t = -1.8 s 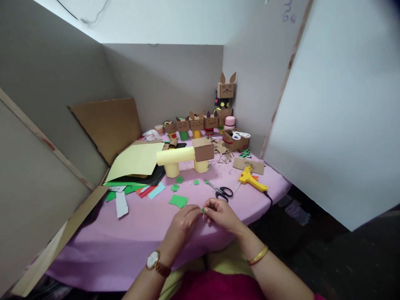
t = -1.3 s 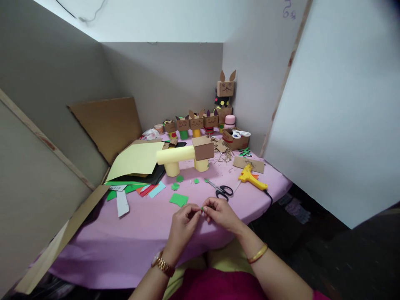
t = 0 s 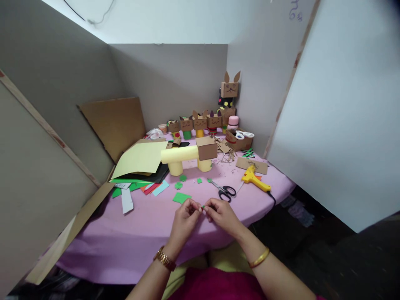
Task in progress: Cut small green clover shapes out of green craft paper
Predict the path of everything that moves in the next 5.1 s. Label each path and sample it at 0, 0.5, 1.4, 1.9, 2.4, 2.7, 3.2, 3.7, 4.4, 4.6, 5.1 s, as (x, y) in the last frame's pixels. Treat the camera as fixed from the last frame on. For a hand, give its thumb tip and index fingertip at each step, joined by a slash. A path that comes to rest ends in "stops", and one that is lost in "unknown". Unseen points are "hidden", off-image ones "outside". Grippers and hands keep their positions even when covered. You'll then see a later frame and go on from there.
left hand: (200, 209)/(198, 212) (203, 210)/(207, 209) (202, 207)/(202, 214) stops

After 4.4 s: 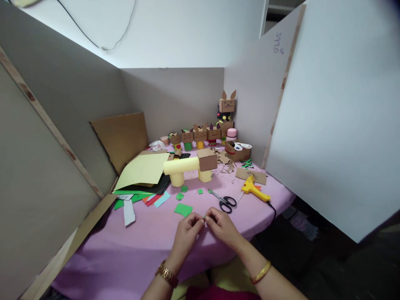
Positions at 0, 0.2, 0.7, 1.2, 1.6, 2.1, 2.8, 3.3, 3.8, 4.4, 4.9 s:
small green paper piece: (204, 219) (206, 219) (204, 219) (205, 218) (205, 217) (204, 218) (204, 217) (197, 214) (194, 211) (214, 218) (215, 223)
black-handled scissors: (223, 201) (223, 201) (223, 201) (223, 201) (223, 201) (223, 201) (223, 201) (220, 200) (226, 205) (223, 211) (224, 213)
left hand: (203, 220)/(203, 227) (205, 221)/(204, 228) (204, 220)/(205, 227) (203, 219)/(203, 225) (203, 218)/(205, 225) (203, 220)/(205, 225) (202, 218)/(202, 226) (196, 215)/(196, 221) (195, 214)/(194, 220) (214, 220)/(216, 228) (217, 227)/(217, 232)
right hand: (206, 218)/(206, 223) (206, 218)/(207, 224) (206, 217)/(206, 225) (206, 216)/(207, 224) (207, 214)/(209, 223) (206, 215)/(208, 224) (208, 212)/(209, 222) (224, 207)/(219, 200) (222, 209)/(220, 202) (213, 220)/(220, 205) (213, 222)/(220, 207)

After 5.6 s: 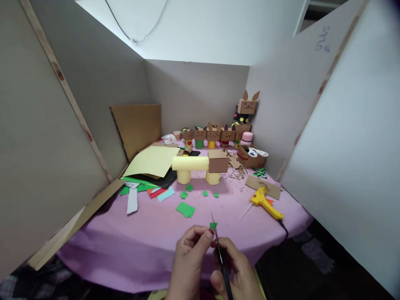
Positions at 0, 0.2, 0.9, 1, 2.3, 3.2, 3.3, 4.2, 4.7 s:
small green paper piece: (213, 226) (216, 228) (217, 229) (217, 229) (217, 229) (215, 232) stops
left hand: (214, 231)/(212, 240) (218, 235)/(213, 243) (220, 235)/(214, 247) (220, 235)/(213, 247) (218, 236)/(215, 245) (215, 235)/(212, 244) stops
right hand: (211, 278)/(207, 252) (210, 269)/(208, 247) (210, 269)/(208, 247) (210, 270)/(208, 249) (211, 271)/(210, 254) (215, 279)/(215, 267) (215, 280)/(216, 268) (215, 279)/(216, 266) (217, 282)/(218, 270)

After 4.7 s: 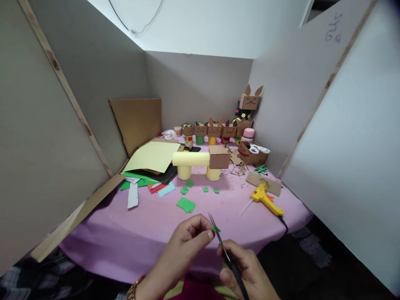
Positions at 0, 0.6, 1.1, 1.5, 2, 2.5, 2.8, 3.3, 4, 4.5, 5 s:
small green paper piece: (216, 230) (216, 227) (215, 228) (214, 229) (215, 229) (215, 230) (215, 231) (216, 232) (214, 224) (211, 215) (207, 211)
black-handled scissors: (226, 253) (223, 250) (223, 252) (224, 253) (224, 254) (225, 254) (225, 255) (225, 254) (226, 249) (223, 229) (218, 215)
left hand: (216, 232)/(212, 239) (216, 230)/(214, 237) (213, 230)/(210, 238) (213, 229)/(210, 235) (214, 229)/(211, 237) (214, 229)/(211, 236) (214, 227)/(212, 236) (214, 230)/(212, 240) (215, 223)/(211, 227) (214, 214)/(211, 217) (208, 212)/(207, 215)
right hand: (218, 276)/(218, 265) (212, 271)/(211, 256) (213, 273)/(216, 261) (214, 274)/(217, 264) (211, 278)/(214, 263) (215, 276)/(218, 265) (213, 276)/(215, 261) (216, 275)/(217, 263) (215, 257)/(218, 252) (217, 233)/(219, 230) (223, 223)/(217, 206)

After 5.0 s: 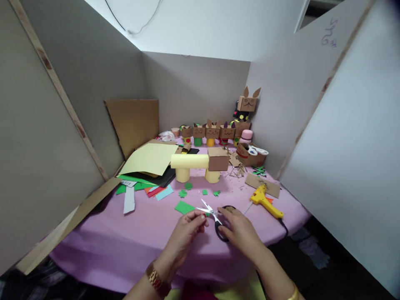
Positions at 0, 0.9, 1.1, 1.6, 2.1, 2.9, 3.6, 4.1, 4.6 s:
small green paper piece: (208, 215) (206, 220) (208, 220) (211, 221) (210, 221) stops
black-handled scissors: (218, 219) (216, 210) stops
left hand: (208, 216)/(207, 219) (207, 222)/(208, 226) (206, 223)/(210, 224) (210, 226)/(215, 224) (208, 224)/(211, 224) (209, 220)/(208, 230) (210, 222)/(209, 222) (209, 224)/(208, 219) (207, 223)/(207, 218)
right hand: (223, 227)/(216, 209) (208, 216)/(207, 229) (210, 214)/(209, 227) (212, 217)/(211, 228) (210, 221)/(209, 229) (211, 220)/(210, 228) (208, 225)/(208, 232) (210, 222)/(210, 230) (212, 221)/(212, 227)

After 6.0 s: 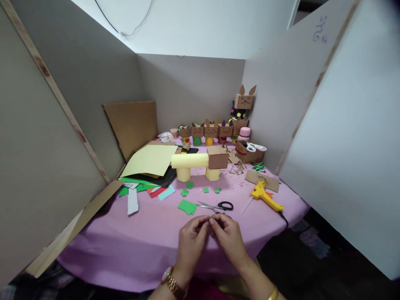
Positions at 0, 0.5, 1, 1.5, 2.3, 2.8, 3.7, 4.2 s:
small green paper piece: (209, 218) (209, 218) (210, 218) (208, 221) (210, 219) (209, 217) (212, 221) (189, 198)
left hand: (207, 223)/(211, 219) (208, 224)/(210, 213) (209, 223)/(210, 211) (206, 215)/(206, 228) (207, 216)/(206, 224) (208, 216)/(205, 227) (209, 219)/(206, 229) (187, 198)/(187, 207)
right hand: (211, 219)/(210, 225) (211, 218)/(211, 225) (211, 219)/(211, 225) (210, 220)/(213, 227) (211, 216)/(213, 224) (208, 220)/(210, 227) (216, 210)/(215, 218) (212, 218)/(212, 226)

